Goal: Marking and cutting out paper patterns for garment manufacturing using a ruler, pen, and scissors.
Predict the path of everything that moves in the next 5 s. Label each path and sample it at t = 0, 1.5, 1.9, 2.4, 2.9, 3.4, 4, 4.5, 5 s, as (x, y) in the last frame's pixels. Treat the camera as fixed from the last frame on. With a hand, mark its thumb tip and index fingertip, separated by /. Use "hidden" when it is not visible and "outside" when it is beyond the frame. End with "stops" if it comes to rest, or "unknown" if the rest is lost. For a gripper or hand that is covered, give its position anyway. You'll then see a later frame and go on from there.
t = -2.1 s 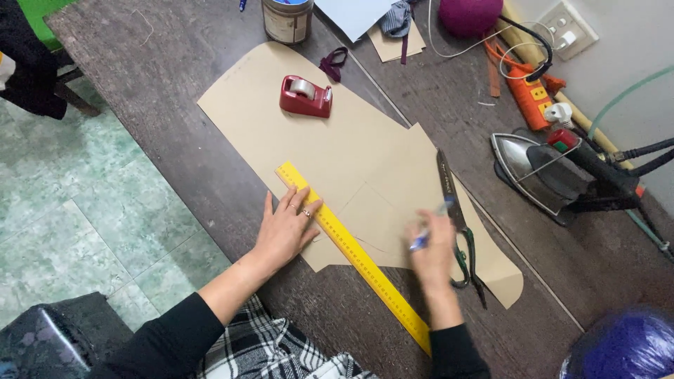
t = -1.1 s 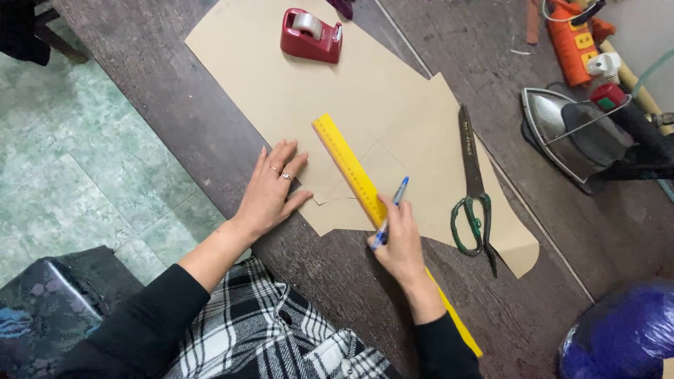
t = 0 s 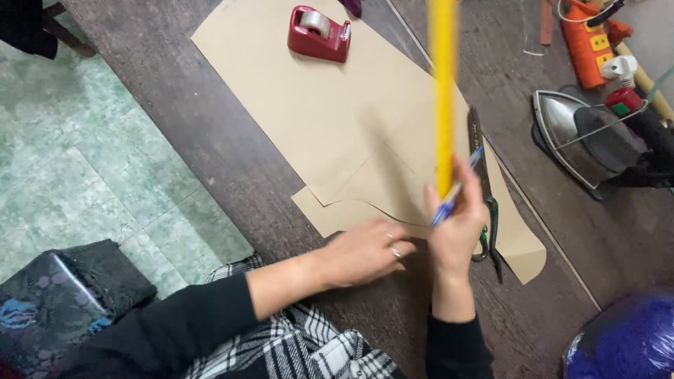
yellow ruler: (443, 84) (446, 260) (441, 259) (441, 258) (416, 273) (404, 283) stops
blue ballpoint pen: (456, 187) (466, 275) (463, 273) (460, 271) (441, 283) (421, 290) (390, 256) stops
left hand: (405, 263)/(404, 246) (303, 207)/(308, 191) (308, 218)/(319, 208) (309, 218)/(318, 207) (310, 215)/(314, 205) (312, 225)/(320, 210) (315, 232)/(323, 216) stops
right hand: (426, 189)/(458, 159) (438, 273)/(459, 255) (433, 271)/(453, 255) (434, 267)/(453, 252) (415, 288)/(429, 265) (391, 295)/(407, 274) (368, 266)/(377, 246) stops

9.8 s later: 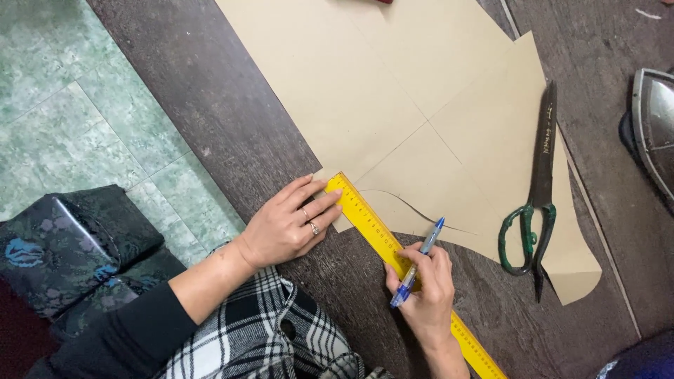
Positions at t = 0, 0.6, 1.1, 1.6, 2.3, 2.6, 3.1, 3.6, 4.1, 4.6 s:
blue ballpoint pen: (418, 262) (418, 262) (417, 263) (418, 263) (417, 262) (418, 262) (432, 258) (442, 221) (413, 220) (386, 230)
left hand: (335, 226)/(340, 210) (334, 226)/(341, 209) (333, 226)/(339, 210) (334, 226)/(340, 209) (334, 226)/(340, 209) (334, 226)/(340, 209) (338, 225)/(345, 207) (339, 236)/(347, 212) (348, 236)/(351, 207) (351, 239)/(352, 210)
right hand: (387, 267)/(402, 252) (388, 267)/(402, 252) (388, 266)/(402, 253) (388, 267)/(402, 252) (388, 267)/(401, 252) (388, 267)/(402, 253) (409, 257)/(414, 245) (433, 215)/(423, 195) (396, 216)/(392, 202) (359, 234)/(369, 211)

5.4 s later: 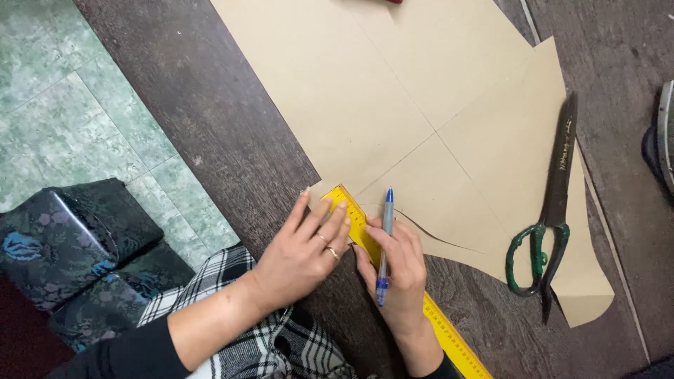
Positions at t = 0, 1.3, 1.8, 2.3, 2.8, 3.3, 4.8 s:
yellow ruler: (425, 311) (426, 314) (423, 313) (422, 310) (423, 309) (420, 309) (444, 305)
blue ballpoint pen: (385, 246) (426, 225) (358, 156) (346, 157) (348, 152) (479, 185) (581, 264)
green-handled scissors: (554, 213) (554, 213) (554, 213) (554, 213) (554, 213) (554, 213) (604, 213)
left hand: (348, 246)/(352, 224) (339, 241)/(351, 223) (343, 246)/(346, 224) (345, 244)/(345, 223) (348, 244)/(345, 224) (342, 242)/(345, 221) (366, 210)/(344, 196)
right hand: (358, 245)/(369, 229) (401, 218)/(394, 199) (333, 176)/(336, 170) (324, 181)/(327, 174) (325, 178)/(328, 174) (448, 174)/(441, 161) (541, 259)/(569, 235)

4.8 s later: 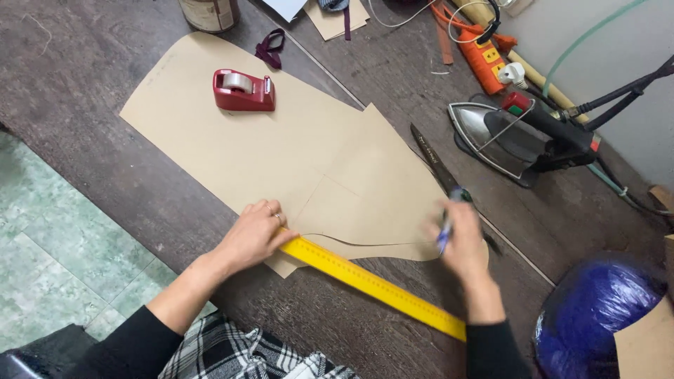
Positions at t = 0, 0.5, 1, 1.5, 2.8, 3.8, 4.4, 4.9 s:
yellow ruler: (374, 285) (415, 254) (419, 248) (413, 254) (425, 236) (421, 226) stops
blue ballpoint pen: (448, 222) (426, 259) (428, 252) (423, 257) (393, 213) stops
large beige paper pattern piece: (279, 153) (279, 153) (279, 151) (273, 181) (262, 182) stops
red tape dispenser: (243, 91) (243, 91) (243, 91) (246, 107) (245, 117) stops
left hand: (295, 237)/(279, 234) (300, 222)/(299, 208) (348, 240)/(359, 224) (299, 283)/(314, 267) (346, 204)/(359, 181) stops
right hand: (425, 229)/(434, 207) (407, 264)/(416, 240) (402, 252)/(421, 230) (400, 261)/(414, 238) (374, 209)/(386, 196) stops

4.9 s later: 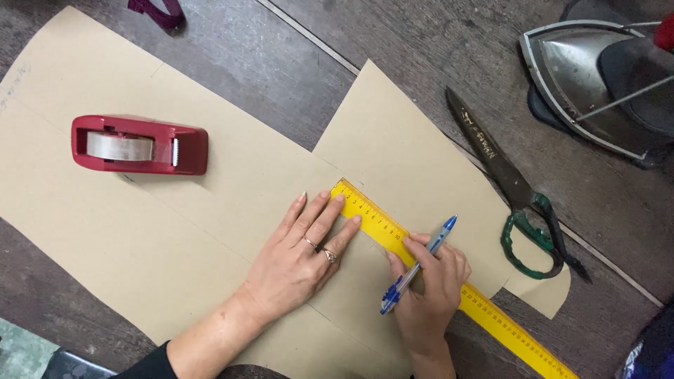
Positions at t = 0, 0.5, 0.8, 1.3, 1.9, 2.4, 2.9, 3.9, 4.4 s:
left hand: (343, 250)/(359, 220) (343, 250)/(359, 219) (343, 251)/(359, 219) (343, 250)/(360, 219) (344, 249)/(360, 219) (345, 242)/(360, 217) (345, 241)/(361, 217) (356, 245)/(360, 221) (354, 246)/(361, 219)

